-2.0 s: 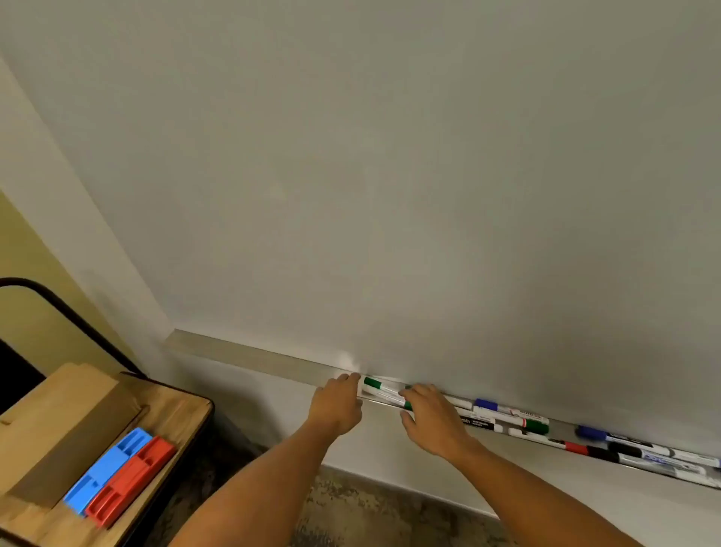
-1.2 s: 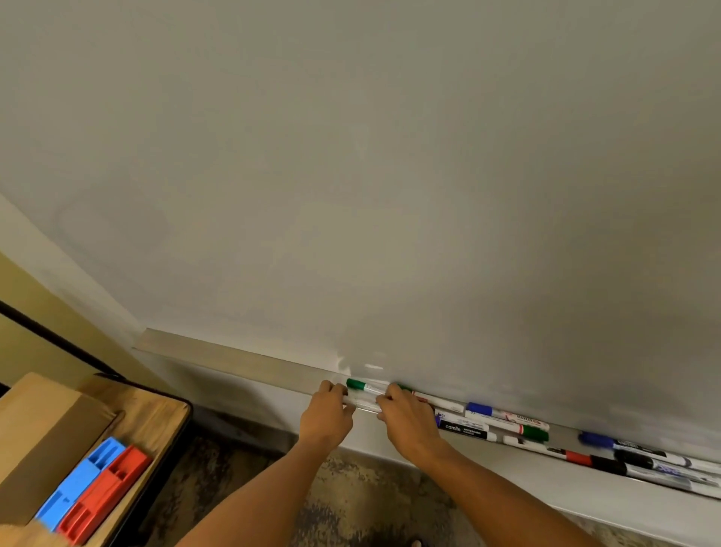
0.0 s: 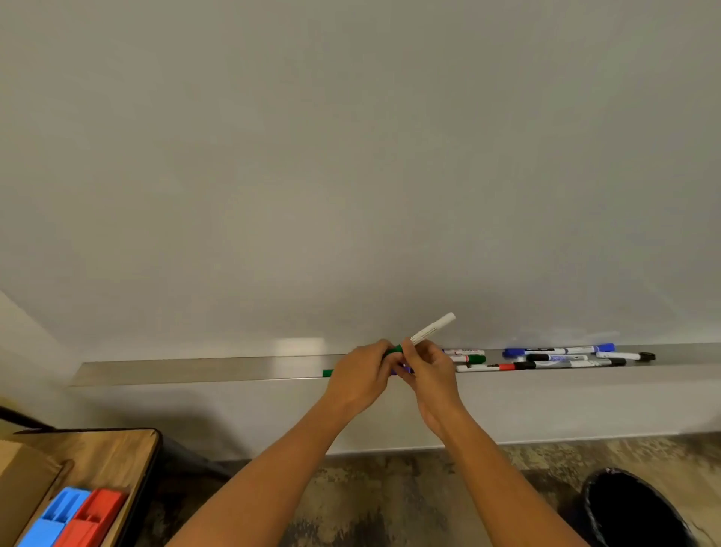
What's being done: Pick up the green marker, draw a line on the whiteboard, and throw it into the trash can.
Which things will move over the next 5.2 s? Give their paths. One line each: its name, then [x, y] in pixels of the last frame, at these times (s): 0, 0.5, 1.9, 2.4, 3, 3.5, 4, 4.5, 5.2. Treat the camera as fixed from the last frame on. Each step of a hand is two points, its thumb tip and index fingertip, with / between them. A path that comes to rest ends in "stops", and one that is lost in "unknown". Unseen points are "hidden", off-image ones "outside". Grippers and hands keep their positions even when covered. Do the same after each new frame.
green whiteboard marker: [424, 334] [489, 295] [718, 117] outside outside outside outside [652, 47] [590, 147]
left hand: [398, 352]/[394, 357] [471, 311]/[458, 325] [539, 100]/[535, 78] outside outside outside outside outside outside
right hand: [406, 343]/[401, 342] [478, 300]/[459, 303] [693, 119]/[655, 135] outside outside outside outside [633, 36]/[630, 20] [581, 131]/[576, 126]

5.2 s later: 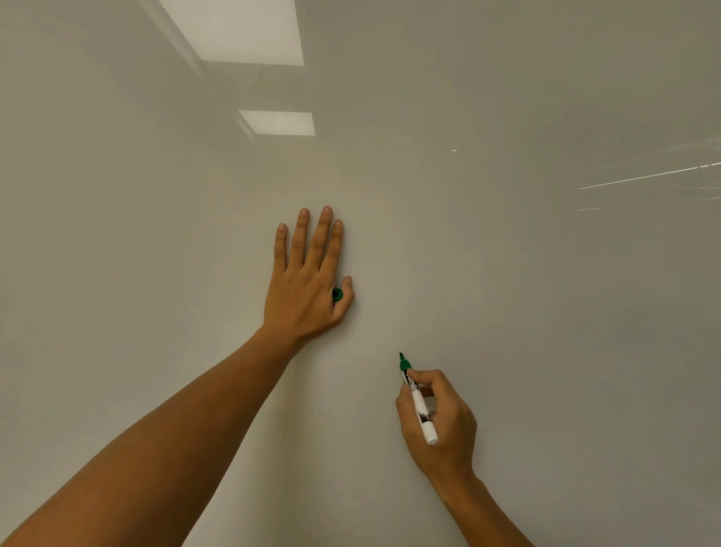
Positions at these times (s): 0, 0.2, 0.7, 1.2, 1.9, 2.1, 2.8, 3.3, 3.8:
green whiteboard marker: [419, 400] [423, 398] [444, 457] [405, 541] outside outside outside outside outside
left hand: [346, 275]/[332, 221] [346, 275]/[332, 221] [342, 374]/[320, 323] [337, 463]/[326, 423] outside/[353, 536] outside outside outside outside
right hand: [406, 388]/[407, 381] [406, 388]/[406, 381] [423, 448]/[418, 438] [388, 527]/[379, 519] outside outside outside outside outside

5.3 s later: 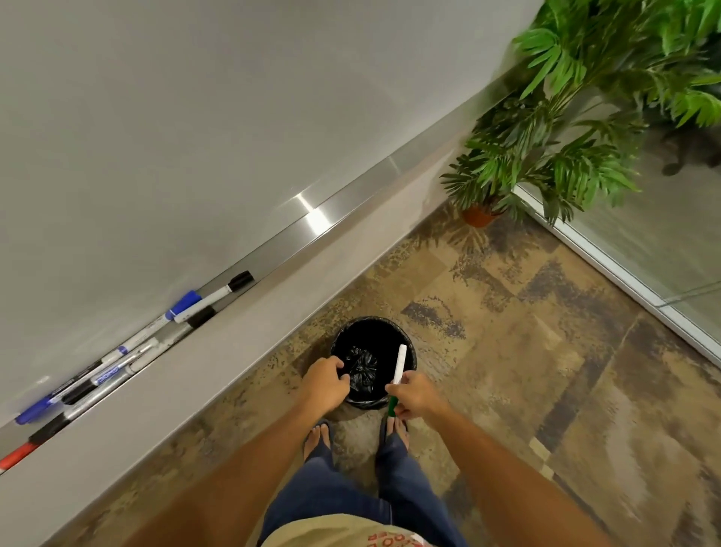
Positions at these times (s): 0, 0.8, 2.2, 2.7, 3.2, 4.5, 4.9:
green whiteboard marker: [398, 378] [369, 353] hidden hidden hidden hidden hidden
left hand: [346, 372]/[341, 363] [343, 372]/[336, 366] [287, 431]/[272, 417] [188, 526]/[174, 515] outside outside outside
right hand: [390, 385]/[398, 389] [384, 374]/[386, 373] [325, 381]/[317, 378] [212, 479]/[203, 478] outside outside outside

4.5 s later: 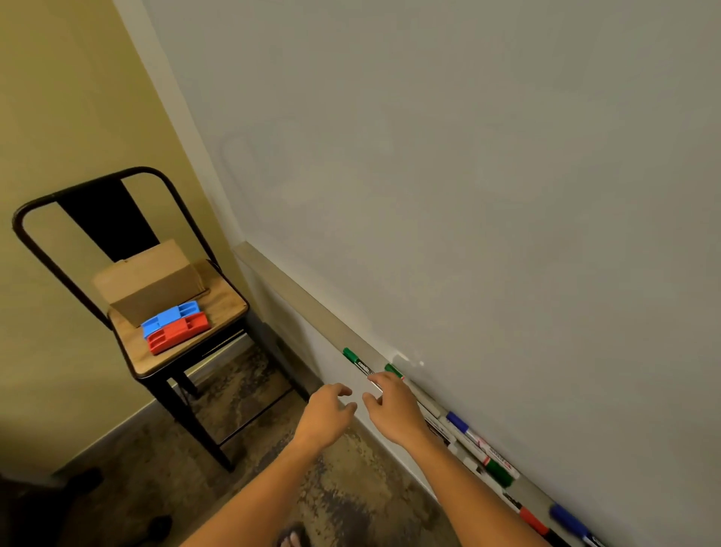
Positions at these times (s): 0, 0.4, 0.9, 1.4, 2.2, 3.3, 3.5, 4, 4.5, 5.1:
green whiteboard marker: [363, 367] [363, 367] [354, 358] [347, 349] [382, 391] [447, 383] [445, 355] [454, 308] [629, 265] outside
left hand: [356, 400]/[351, 387] [341, 368]/[339, 356] [331, 353]/[334, 343] [341, 348]/[346, 336] [383, 392]/[371, 402] [436, 383]/[426, 377] [429, 354]/[422, 356] [442, 305]/[440, 316] [374, 183]/[359, 215] outside
right hand: [365, 391]/[368, 372] [355, 365]/[362, 355] [352, 361]/[360, 362] [348, 352]/[353, 347] [381, 401]/[383, 407] [431, 393]/[447, 385] [427, 362]/[449, 357] [431, 319]/[452, 328] [588, 266]/[588, 221] outside

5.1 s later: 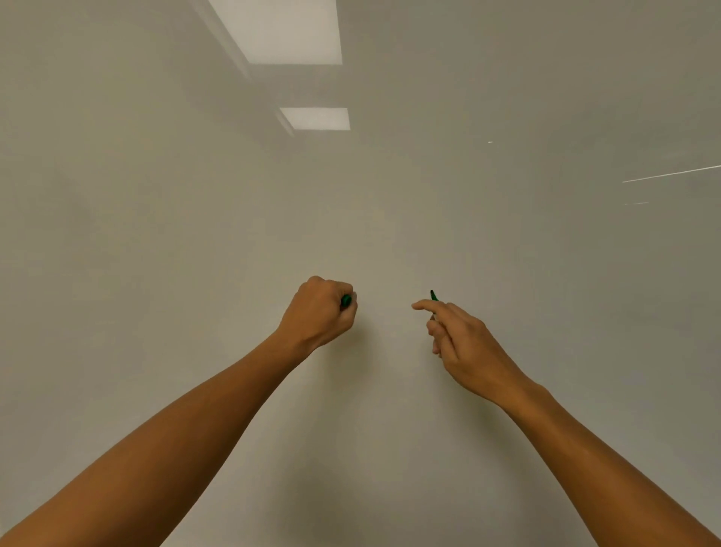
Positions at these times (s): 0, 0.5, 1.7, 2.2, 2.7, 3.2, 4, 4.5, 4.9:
green whiteboard marker: [435, 300] [455, 266] [443, 210] [429, 234] [437, 276] [437, 309] [457, 379] [406, 469] [385, 512]
left hand: [354, 291]/[334, 310] [387, 226]/[374, 188] [387, 228]/[362, 184] [388, 229]/[363, 185] [386, 230]/[363, 187] [381, 230]/[367, 191] [376, 306]/[381, 291] [350, 440]/[380, 436] [343, 487]/[373, 488]
right hand: [433, 321]/[413, 303] [438, 273]/[449, 240] [437, 207]/[434, 198] [423, 233]/[422, 220] [429, 276]/[426, 263] [429, 308]/[426, 298] [445, 375]/[438, 368] [398, 462]/[383, 455] [369, 498]/[361, 499]

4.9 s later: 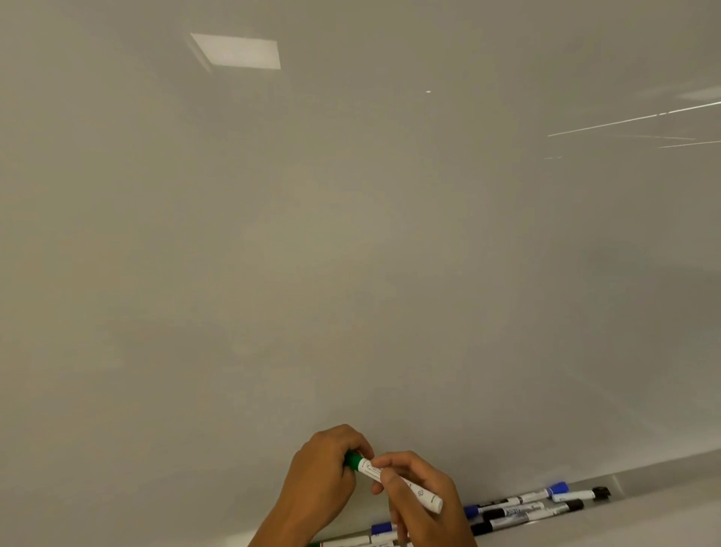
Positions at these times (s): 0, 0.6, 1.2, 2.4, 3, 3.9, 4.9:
green whiteboard marker: [394, 482] [403, 495] [566, 539] outside outside outside outside
left hand: [341, 462]/[374, 458] [366, 503]/[405, 470] [484, 476]/[498, 453] [641, 480]/[669, 492] outside outside outside
right hand: [379, 472]/[370, 476] [399, 509]/[395, 491] [536, 526]/[521, 517] outside/[711, 545] outside outside outside

